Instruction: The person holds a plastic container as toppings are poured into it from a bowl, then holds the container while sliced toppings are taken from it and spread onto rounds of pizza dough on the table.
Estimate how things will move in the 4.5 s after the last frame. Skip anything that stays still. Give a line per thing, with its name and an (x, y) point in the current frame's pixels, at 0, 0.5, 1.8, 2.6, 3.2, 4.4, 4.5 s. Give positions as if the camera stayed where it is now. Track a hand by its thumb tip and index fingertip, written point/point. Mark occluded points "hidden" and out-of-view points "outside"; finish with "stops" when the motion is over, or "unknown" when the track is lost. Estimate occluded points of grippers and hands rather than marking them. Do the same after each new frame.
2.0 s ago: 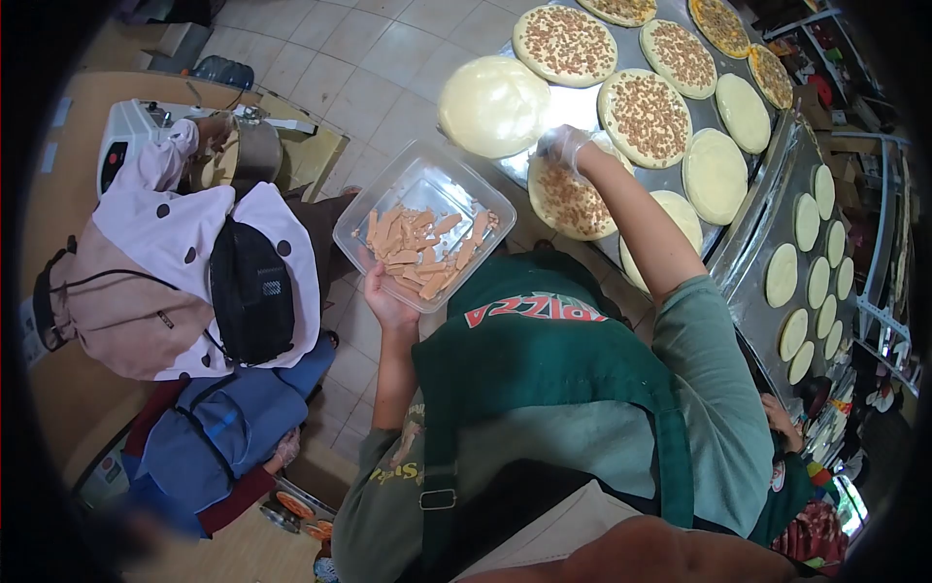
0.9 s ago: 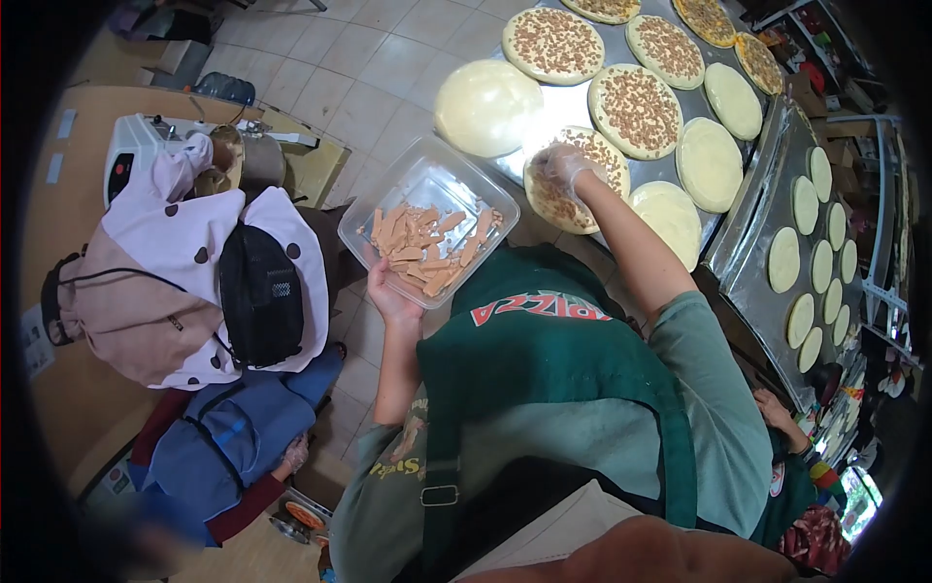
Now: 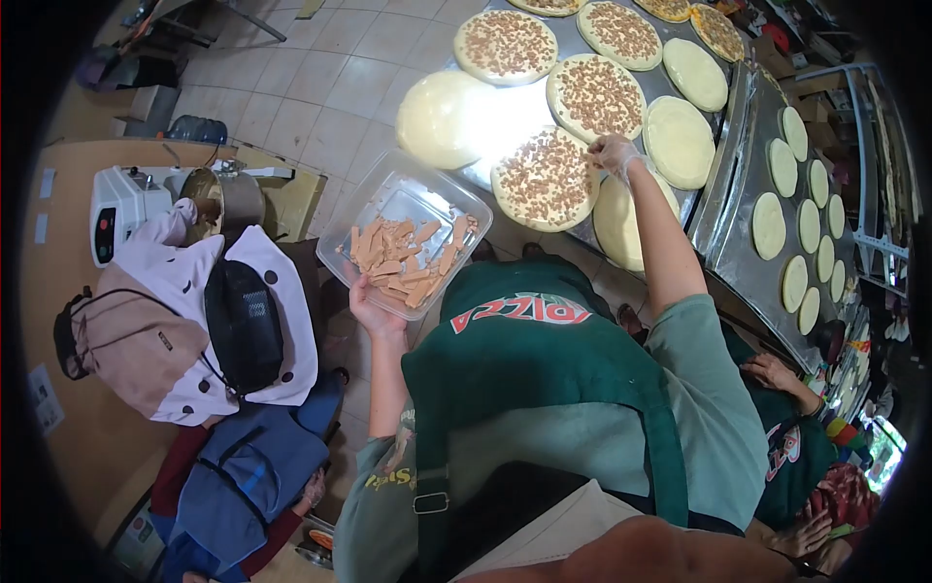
clear plastic container of sliced sausage: (403, 235) (411, 226) (407, 213) (411, 225) (433, 237) (515, 181) (509, 176)
left hand: (365, 277)/(353, 253) (369, 265)/(358, 237) (362, 250)/(353, 224) (370, 264)/(380, 237) (394, 277)/(407, 250) (471, 205)/(468, 176) (468, 196)/(469, 168)
right hand: (590, 157)/(591, 152) (555, 187)/(557, 183) (563, 203)/(560, 196) (537, 178)/(529, 174) (532, 201)/(524, 186) (542, 194)/(549, 189) (548, 196)/(548, 191)

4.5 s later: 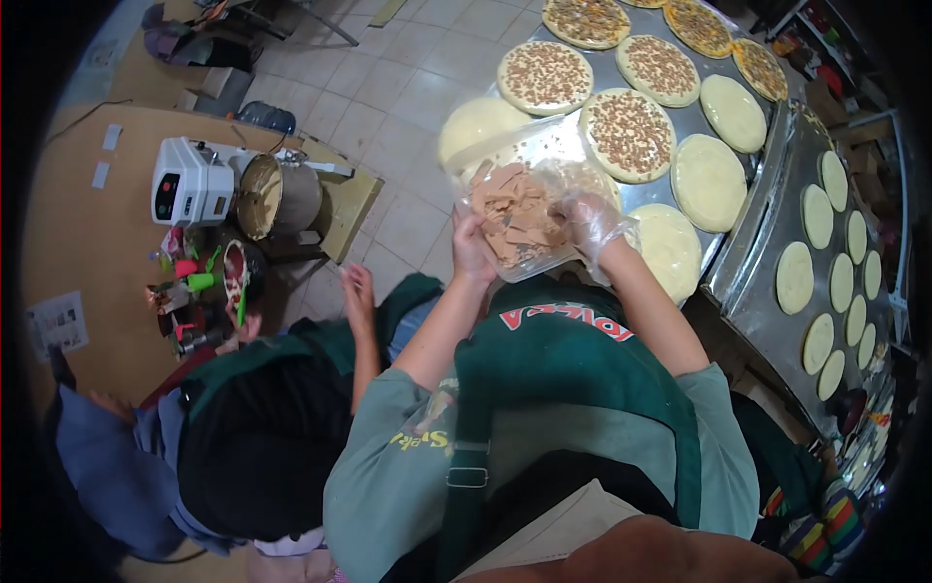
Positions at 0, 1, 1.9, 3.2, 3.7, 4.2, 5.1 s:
clear plastic container of sliced sausage: (521, 203) (466, 227) (430, 281) (525, 276) (564, 265) (554, 261) (543, 268)
left hand: (480, 217)/(488, 192) (432, 256)/(440, 233) (401, 317)/(407, 294) (479, 323)/(475, 283) (504, 300)/(514, 266) (498, 298)/(508, 266) (504, 299)/(507, 269)
right hand: (555, 224)/(556, 220) (501, 242)/(496, 237) (546, 183)/(539, 183) (511, 296)/(495, 253) (553, 313)/(543, 305) (583, 259)/(558, 228) (532, 261)/(517, 244)

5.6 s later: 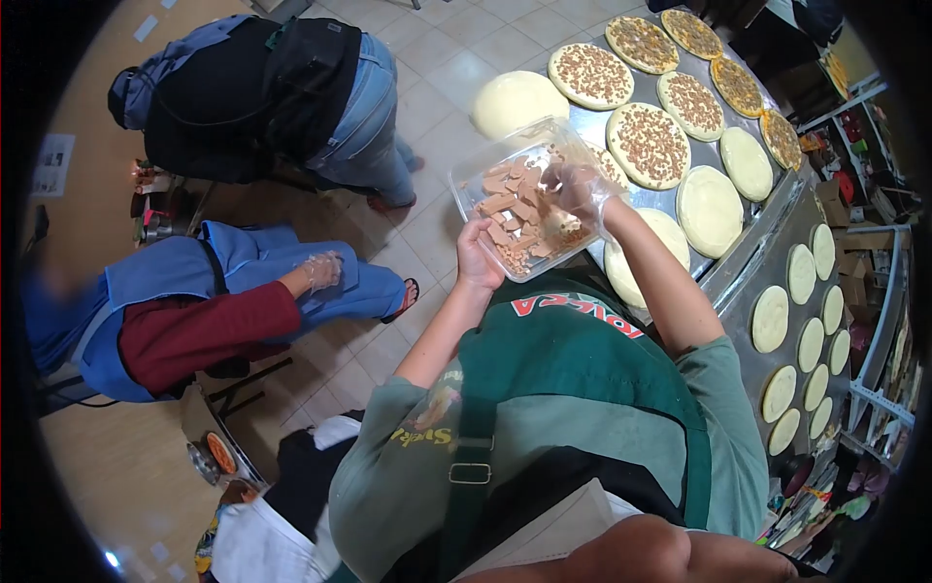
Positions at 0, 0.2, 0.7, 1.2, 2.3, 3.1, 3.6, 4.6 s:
clear plastic container of sliced sausage: (530, 200) (522, 198) (530, 206) (561, 210) hidden (554, 219) (549, 231) (512, 216)
left hand: (486, 222)/(505, 197) (477, 224)/(489, 198) (479, 223)/(501, 201) (509, 219)/(530, 200) unknown
right hand: (551, 201)/(548, 193) (570, 223)/(574, 218) (578, 259)/(573, 253) (574, 208)/(575, 198) (573, 257)/(566, 250) (577, 283)/(571, 273) (559, 290)/(552, 289) (530, 226)/(535, 217)

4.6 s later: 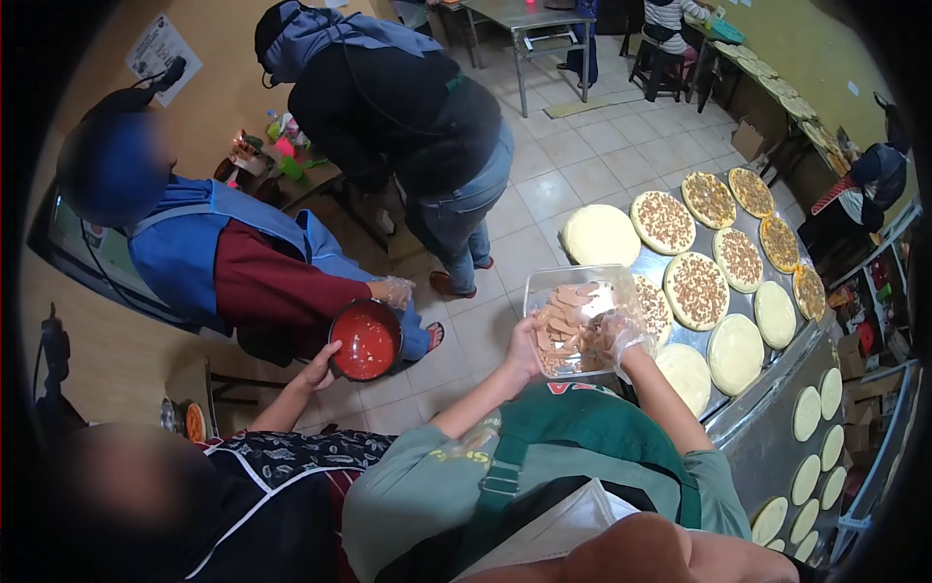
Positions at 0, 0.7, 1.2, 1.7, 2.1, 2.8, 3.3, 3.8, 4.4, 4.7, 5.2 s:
clear plastic container of sliced sausage: (578, 321) (576, 316) (594, 312) (594, 300) (589, 303) (630, 302) (637, 308) (603, 302) (604, 304) (603, 306) (596, 308)
handful of diced sausage: hidden hidden hidden hidden (573, 344) (592, 341) (711, 318) (728, 341) (753, 329) (754, 326) (758, 333)
left hand: (542, 322)/(559, 307) (535, 312)/(550, 300) (550, 305)/(568, 288) (545, 298)/(558, 274) (548, 299)/(562, 278) (591, 290)/(609, 291) (599, 295)/(616, 296) (568, 297)/(582, 293) (570, 300)/(581, 293) (569, 300)/(578, 295) (562, 304)/(569, 297)
right hand: (588, 335)/(593, 328) (569, 356)/(572, 350) (560, 358)/(553, 350) (620, 314)/(621, 306) (571, 348)/(564, 337) (582, 332)/(591, 344) (715, 305)/(714, 321) (729, 335)/(727, 334) (749, 326)/(749, 323) (750, 327)/(749, 323) (756, 339)/(754, 334)

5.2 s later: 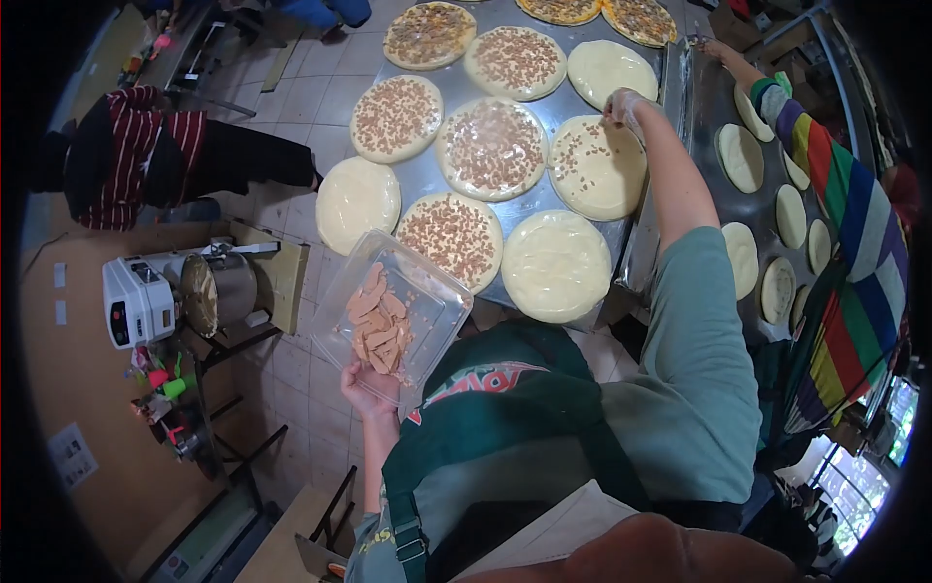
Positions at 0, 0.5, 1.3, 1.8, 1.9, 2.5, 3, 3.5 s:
clear plastic container of sliced sausage: (392, 315) (394, 305) (348, 255) (345, 232) (344, 232) (353, 240) (370, 217) (383, 224)
handful of diced sausage: (612, 114) (642, 151) (601, 160) stops
left hand: (356, 364)/(362, 334) (355, 354)/(364, 324) (298, 292)/(318, 266) (292, 261)/(316, 234) (291, 259)/(316, 233) (295, 264)/(324, 238) (307, 244)/(337, 218) (321, 253)/(348, 230)
right hand: (614, 123)/(607, 119) (638, 151)/(637, 148) (636, 187)/(636, 187) (621, 313)/(609, 298) (618, 312)/(603, 300) (605, 299)/(598, 293) (620, 296)/(617, 302) (628, 124)/(633, 128)

